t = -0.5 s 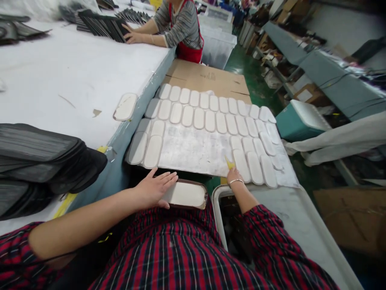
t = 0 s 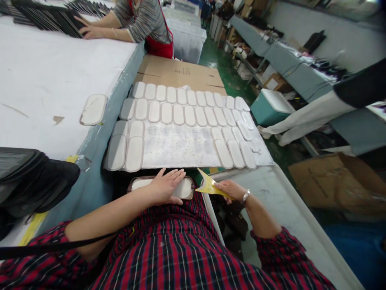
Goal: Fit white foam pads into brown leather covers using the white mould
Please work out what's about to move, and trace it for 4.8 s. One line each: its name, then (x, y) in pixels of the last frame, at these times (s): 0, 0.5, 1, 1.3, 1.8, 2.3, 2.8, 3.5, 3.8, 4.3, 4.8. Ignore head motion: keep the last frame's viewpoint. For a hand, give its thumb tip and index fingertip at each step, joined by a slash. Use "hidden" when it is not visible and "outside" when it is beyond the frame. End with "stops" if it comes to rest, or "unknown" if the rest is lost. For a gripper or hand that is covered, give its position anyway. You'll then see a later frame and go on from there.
yellow forked plastic tool: (209, 186) (199, 187) (194, 183) (193, 182) (194, 188) (196, 198) (193, 195) (198, 180) (181, 182) (150, 174) (146, 176)
left hand: (180, 204)/(185, 175) (179, 209)/(183, 174) (180, 206)/(183, 173) (178, 207)/(182, 171) (179, 207)/(181, 177) (181, 211)/(183, 172) (185, 207)/(183, 171) (148, 191)/(139, 163) (116, 179)/(135, 175) (110, 177)/(138, 171) (125, 185)/(137, 184)
right hand: (214, 184)/(220, 193) (198, 178)/(204, 182) (191, 170)/(196, 177) (190, 170)/(195, 177) (189, 175)/(196, 182) (198, 182)/(201, 188) (196, 180)/(198, 187) (201, 170)/(203, 173) (171, 166)/(181, 170) (128, 173)/(144, 170) (122, 178)/(138, 176)

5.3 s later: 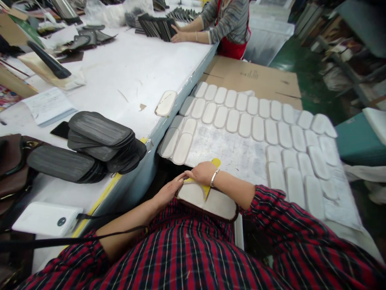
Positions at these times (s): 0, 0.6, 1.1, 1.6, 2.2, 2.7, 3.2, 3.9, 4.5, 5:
yellow forked plastic tool: (206, 185) (255, 216) (235, 257) (210, 247) (171, 216) (164, 213) (164, 215) (175, 217) (244, 238) (255, 183)
brown leather cover with white insert: (207, 201) (205, 197) (205, 197) (206, 195) (203, 194) (204, 196) (207, 196) (209, 197) (204, 195) (204, 196)
left hand: (182, 179)/(188, 173) (180, 182)/(185, 177) (175, 184)/(182, 180) (177, 184)/(181, 180) (161, 182)/(178, 177) (176, 174)/(189, 175) (181, 174)/(190, 177) (201, 187)/(191, 177) (174, 186)/(180, 178) (177, 188)/(181, 177)
right hand: (184, 173)/(195, 177) (246, 197)/(243, 208) (232, 241)/(225, 225) (205, 244)/(205, 239) (172, 209)/(164, 216) (166, 204)/(159, 209) (166, 206)/(159, 210) (174, 206)/(173, 211) (243, 233)/(235, 230) (248, 189)/(250, 189)

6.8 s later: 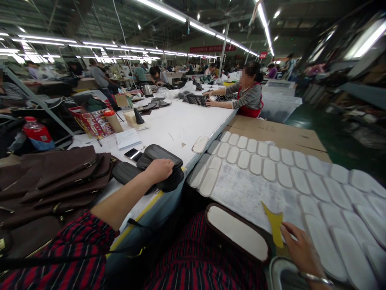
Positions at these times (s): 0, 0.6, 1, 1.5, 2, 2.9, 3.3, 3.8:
brown oval leather panel: (169, 177) (116, 139) (230, 209) (235, 234) (239, 226) (239, 226) (234, 222) (235, 225)
left hand: (172, 168)/(172, 168) (127, 143)/(109, 138) (210, 188)/(208, 182) (213, 214)/(212, 218) (216, 208)/(208, 214) (215, 206)/(208, 213) (215, 209)/(206, 214) (213, 210)/(204, 214)
right hand: (282, 229)/(282, 225) (293, 229)/(295, 224) (273, 234)/(262, 213) (266, 254)/(262, 257) (269, 240)/(268, 247) (267, 238)/(269, 250) (272, 240)/(275, 258) (273, 242)/(277, 260)

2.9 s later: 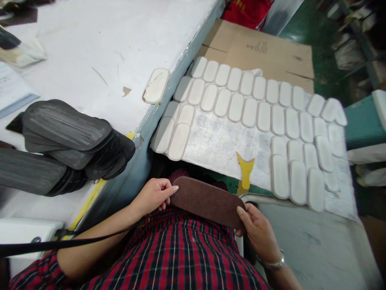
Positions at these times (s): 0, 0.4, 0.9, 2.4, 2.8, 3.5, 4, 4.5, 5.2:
left hand: (178, 187)/(170, 196) (179, 189)/(168, 197) (177, 189)/(167, 196) (177, 188)/(168, 197) (179, 191)/(169, 198) (183, 194)/(168, 194) (212, 225)/(217, 201) (219, 223)/(221, 205) (229, 228)/(232, 210)
right hand: (238, 208)/(238, 215) (243, 208)/(243, 223) (243, 210)/(245, 224) (238, 212)/(244, 230) (239, 214)/(244, 229) (242, 215)/(244, 225) (243, 213)/(244, 225) (243, 213)/(245, 224) (256, 218)/(252, 229)

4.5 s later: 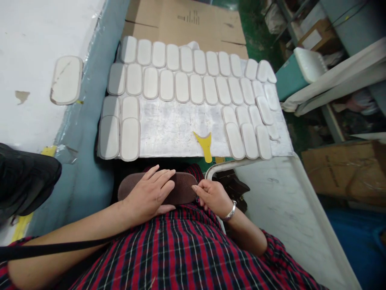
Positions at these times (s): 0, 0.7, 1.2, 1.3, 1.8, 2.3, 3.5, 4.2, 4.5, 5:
brown oval leather panel: (160, 188) (160, 191) (160, 193) (160, 192) (159, 190) (159, 189) (158, 186) (148, 192) (142, 195) (140, 192)
left hand: (174, 205)/(173, 188) (184, 206)/(185, 188) (183, 207)/(183, 189) (183, 206)/(183, 189) (181, 202)/(184, 188) (183, 203)/(186, 188) (170, 209)/(175, 202) (110, 193)/(113, 198) (110, 193)/(109, 204) (114, 194)/(113, 200)
right hand: (193, 187)/(199, 196) (208, 186)/(208, 197) (201, 194)/(199, 201) (199, 193)/(198, 201) (193, 191)/(198, 201) (194, 191)/(199, 201) (192, 193)/(202, 195) (146, 214)/(147, 174) (134, 214)/(136, 176) (132, 212)/(133, 177)

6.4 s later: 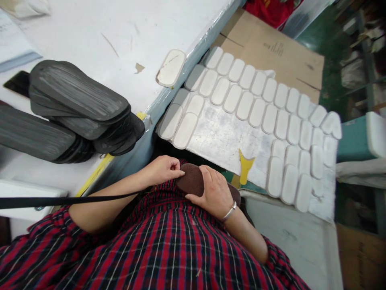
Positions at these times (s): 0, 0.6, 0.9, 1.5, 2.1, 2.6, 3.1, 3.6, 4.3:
brown oval leather panel: (200, 183) (199, 182) (200, 182) (203, 183) (215, 189) (215, 190) (215, 190) (214, 188) (211, 185)
left hand: (185, 172)/(176, 175) (184, 173)/(175, 176) (183, 178)/(181, 163) (183, 180)/(188, 166) (206, 198)/(210, 185) (206, 206)/(213, 187) (209, 208)/(215, 189) (210, 206)/(226, 192) (217, 210)/(228, 203)
right hand: (189, 195)/(199, 167) (188, 197)/(198, 167) (189, 196)/(198, 167) (183, 198)/(186, 169) (248, 212)/(243, 204) (252, 208)/(245, 209) (247, 208)/(242, 218) (241, 202)/(240, 219) (238, 204)/(244, 222)

